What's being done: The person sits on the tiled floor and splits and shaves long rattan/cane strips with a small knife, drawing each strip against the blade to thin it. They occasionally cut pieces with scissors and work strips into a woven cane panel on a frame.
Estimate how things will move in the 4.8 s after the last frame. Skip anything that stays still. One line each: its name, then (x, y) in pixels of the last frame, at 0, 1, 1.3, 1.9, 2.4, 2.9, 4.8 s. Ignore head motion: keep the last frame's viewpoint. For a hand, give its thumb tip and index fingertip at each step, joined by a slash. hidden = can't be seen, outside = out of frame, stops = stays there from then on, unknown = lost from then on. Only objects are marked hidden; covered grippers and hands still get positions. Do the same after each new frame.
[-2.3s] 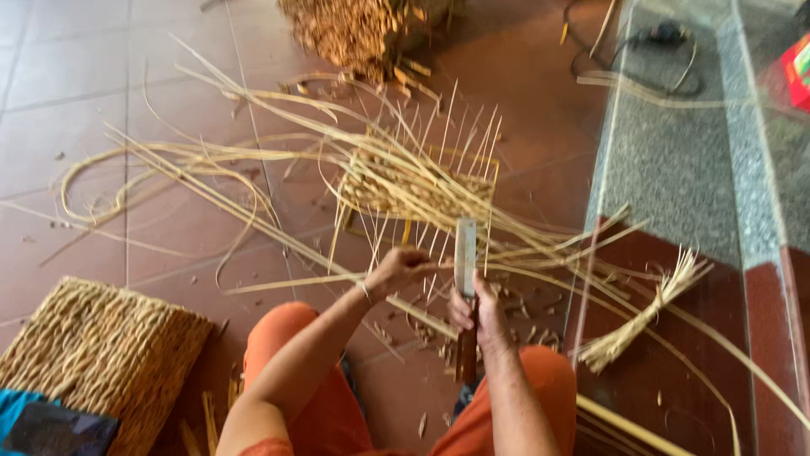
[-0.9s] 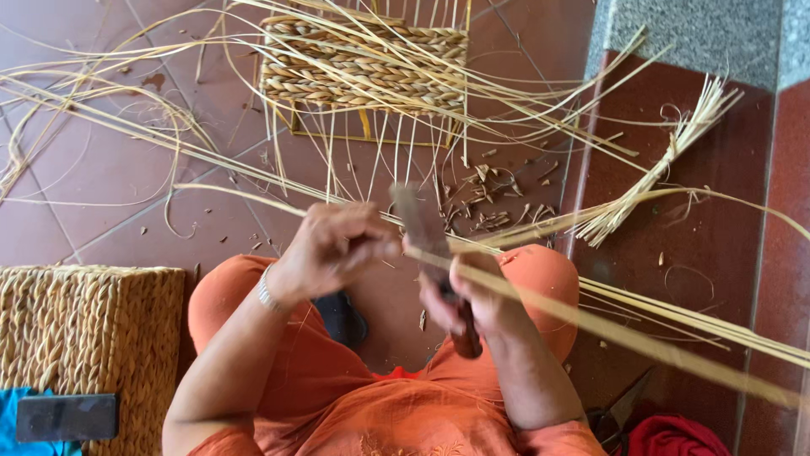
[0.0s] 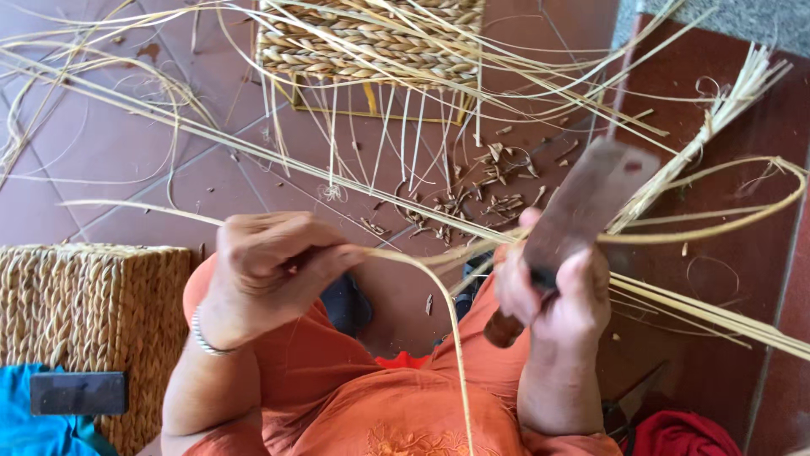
wooden-handled knife: (563, 241) (545, 167) (520, 211) (410, 238) (415, 236) (417, 229) hidden
long thin cane strip: (392, 256) (356, 210) (369, 162) (394, 200) (398, 201) (399, 194) (690, 188)
left hand: (351, 254)/(338, 252) (338, 199)/(338, 192) (340, 179)/(341, 174) (379, 206)/(374, 207) (378, 210)/(375, 212) (368, 196)/(355, 165) (342, 85)/(319, 97)
right hand: (588, 262)/(528, 216) (581, 146)/(532, 118) (544, 201)/(480, 173) (423, 210)/(380, 201) (430, 207)/(387, 204) (427, 204)/(394, 203) (393, 291)/(389, 261)

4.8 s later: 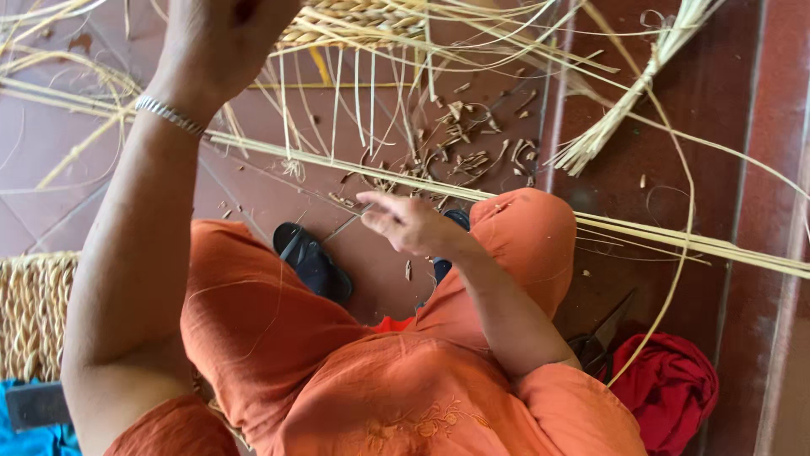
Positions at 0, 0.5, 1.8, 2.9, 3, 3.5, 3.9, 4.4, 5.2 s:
wooden-handled knife: hidden (648, 170) (569, 206) (446, 233) (446, 231) (600, 210) (785, 355) (602, 279) (412, 150)
long thin cane strip: (633, 63) (303, 65) (506, 126) (402, 210) (401, 208) (418, 191) (427, 173) (415, 176) (362, 122)
left hand: outside/(260, 16) (222, 88)/(232, 107) (466, 127)/(473, 118) (378, 212)/(374, 202) (377, 214)/(373, 202) (344, 189)/(340, 186) (283, 147)/(285, 140) (256, 154)/(252, 155) (348, 152)/(347, 144)
right hand: (366, 221)/(360, 196) (691, 158)/(622, 115) (607, 198)/(545, 166) (461, 240)/(447, 197) (457, 237)/(437, 205) (606, 220)/(581, 228) outside (640, 272)/(584, 231) (422, 128)/(373, 130)

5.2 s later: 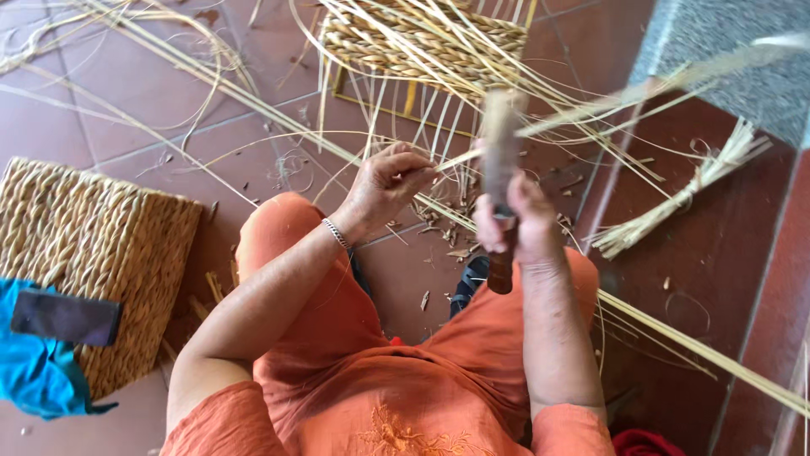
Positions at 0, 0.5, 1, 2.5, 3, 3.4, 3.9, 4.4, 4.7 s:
wooden-handled knife: (500, 190) (503, 162) (688, 216) (466, 194) (453, 200) (472, 199) (562, 195) (660, 227) (702, 238)
long thin cane strip: (462, 157) (449, 145) (404, 128) (433, 180) (439, 203) (445, 198) (486, 192) (514, 196) (517, 193)
left hand: (437, 177)/(437, 170) (404, 171)/(406, 170) (311, 145)/(317, 144) (399, 197)/(402, 193) (422, 199)/(427, 199) (422, 212)/(425, 210) (390, 213)/(390, 211) (352, 188)/(353, 187) (337, 167)/(339, 162)
right hand: (518, 176)/(470, 165) (511, 152)/(495, 158) (741, 211)/(726, 187) (466, 188)/(456, 165) (450, 196)/(448, 190) (474, 196)/(467, 183) (565, 187)/(563, 180) (668, 217)/(672, 211) (708, 234)/(712, 231)

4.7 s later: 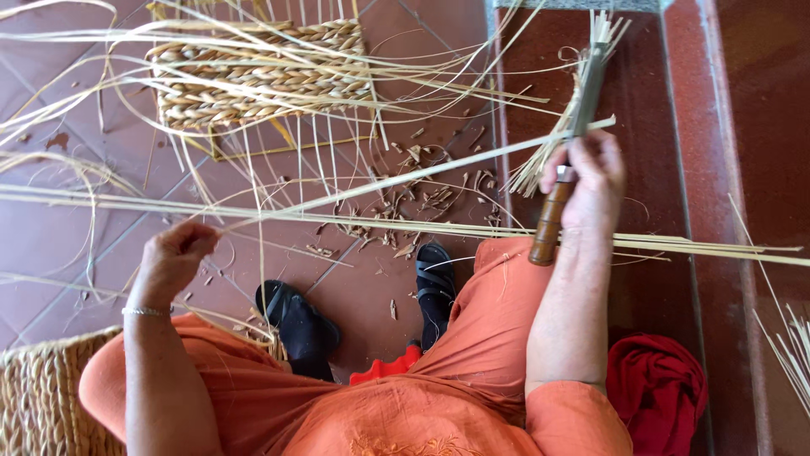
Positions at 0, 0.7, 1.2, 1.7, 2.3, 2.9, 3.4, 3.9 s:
wooden-handled knife: (572, 146) (393, 184) (360, 197) (465, 167) (587, 165) (425, 192) (592, 170) (609, 176)
long thin cane strip: (392, 181) (276, 152) (330, 199) (384, 191) (407, 193) (390, 140) (402, 172) (354, 185)
left hand: (219, 235)/(220, 229) (269, 184)/(279, 184) (307, 219)/(318, 232) (276, 258)/(285, 258) (211, 246)/(219, 246) (375, 172)/(377, 151) (335, 206)/(334, 203) (219, 220)/(215, 219)
right hand: (575, 140)/(578, 135) (392, 171)/(375, 148) (356, 185)/(350, 180) (470, 154)/(466, 147) (594, 155)/(593, 151) (427, 186)/(408, 149) (617, 111)/(614, 105) (654, 115)/(641, 123)

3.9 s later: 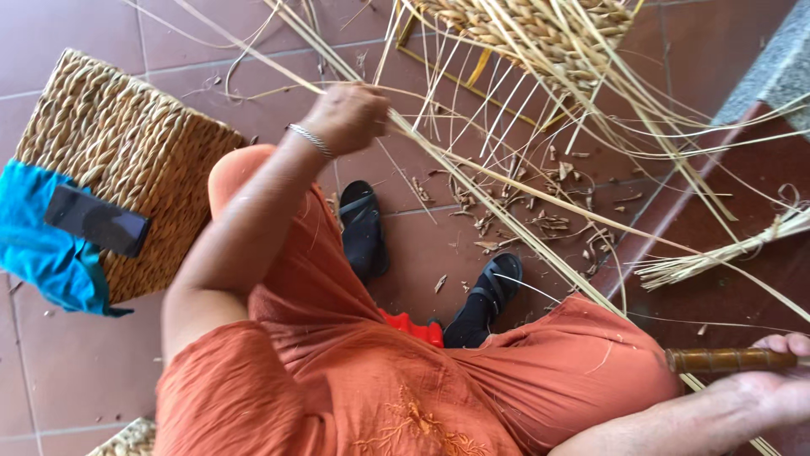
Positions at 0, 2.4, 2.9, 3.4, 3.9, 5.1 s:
wooden-handled knife: (753, 360) hidden (707, 441) outside (584, 449) (603, 412)
long thin cane strip: (519, 187) (570, 285) (504, 286) (443, 212) hidden (460, 230)
left hand: (383, 128)/(380, 124) (461, 219)/(467, 216) (408, 194)/(414, 186) (314, 116)/(321, 119) unknown

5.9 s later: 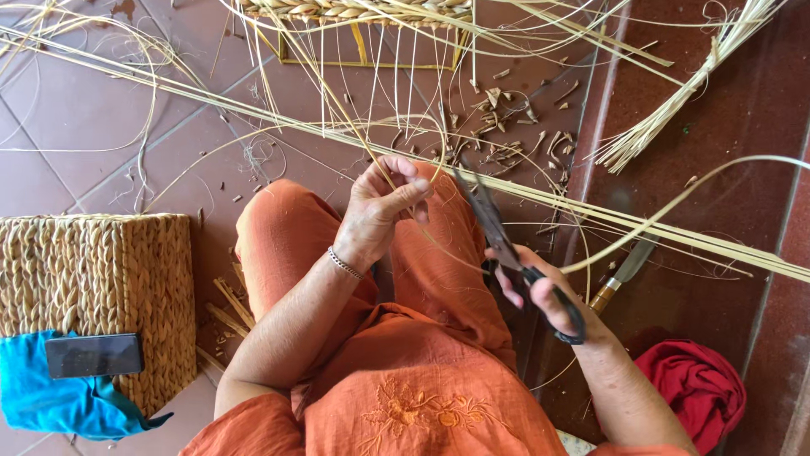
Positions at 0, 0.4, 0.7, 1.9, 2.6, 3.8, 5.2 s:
black-handled scissors: (509, 256) (505, 215) (518, 212) (693, 291) (630, 373) hidden (603, 375)
long thin cane strip: (405, 203) (435, 215) (427, 218) (412, 204) (344, 179) outside (556, 111)
left hand: (421, 185)/(412, 175) (431, 199)/(430, 190) (448, 220)/(448, 205) (363, 170)/(367, 162) (243, 146)/(212, 117) outside (434, 124)/(436, 123)
right hand: (547, 287)/(491, 250) (530, 246)/(489, 209) (545, 246)/(498, 207) (671, 314)/(661, 273) (622, 351)/(639, 355) (778, 33)/(765, 25) (695, 149)/(676, 161)

